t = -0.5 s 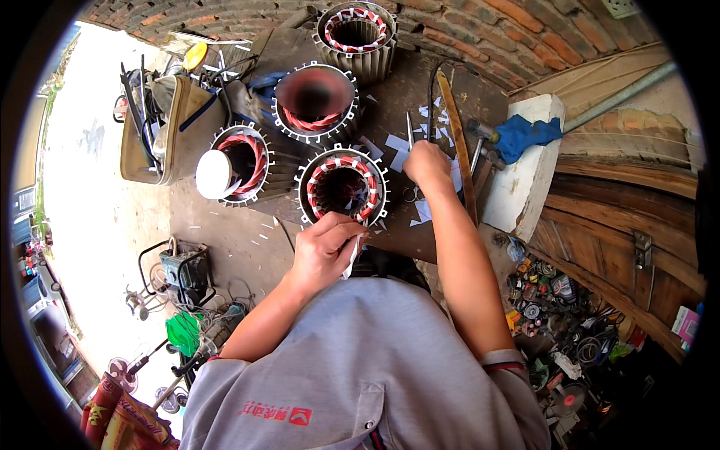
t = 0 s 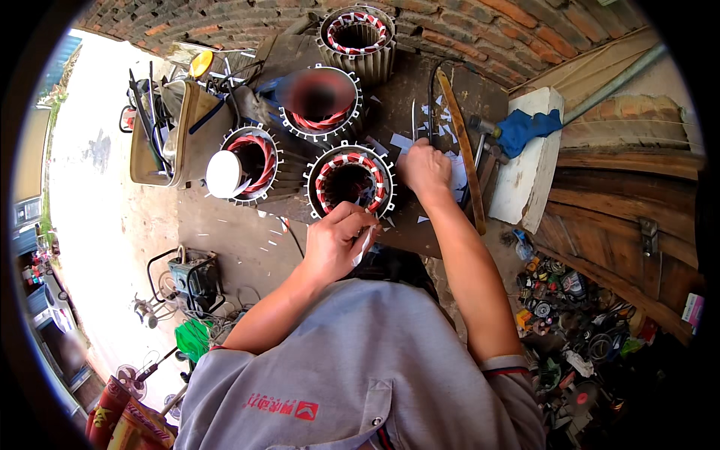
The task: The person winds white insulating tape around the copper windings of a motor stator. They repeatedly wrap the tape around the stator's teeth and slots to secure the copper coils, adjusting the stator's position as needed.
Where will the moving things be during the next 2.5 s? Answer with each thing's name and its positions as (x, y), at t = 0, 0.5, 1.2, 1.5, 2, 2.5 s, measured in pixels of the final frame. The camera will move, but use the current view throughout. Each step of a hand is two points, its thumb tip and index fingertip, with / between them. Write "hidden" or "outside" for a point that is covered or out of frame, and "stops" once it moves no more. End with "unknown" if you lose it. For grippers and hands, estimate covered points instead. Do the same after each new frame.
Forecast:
long metal scissors: (413, 135) (471, 202) (339, 298) (329, 280) (346, 265) (354, 281)
white insulating strip: (362, 247) (384, 230) (412, 206) (411, 215) (420, 192) (431, 166)
left hand: (373, 229)/(372, 225) (368, 207)/(374, 201) (389, 217)/(403, 207) (394, 221)/(394, 209) (394, 223)/(396, 212) (423, 196)/(432, 180)
right hand: (410, 155)/(420, 154) (473, 201)/(470, 199) (302, 318)/(307, 313) (297, 294)/(298, 300) (323, 274)/(320, 288) (311, 307)/(319, 304)

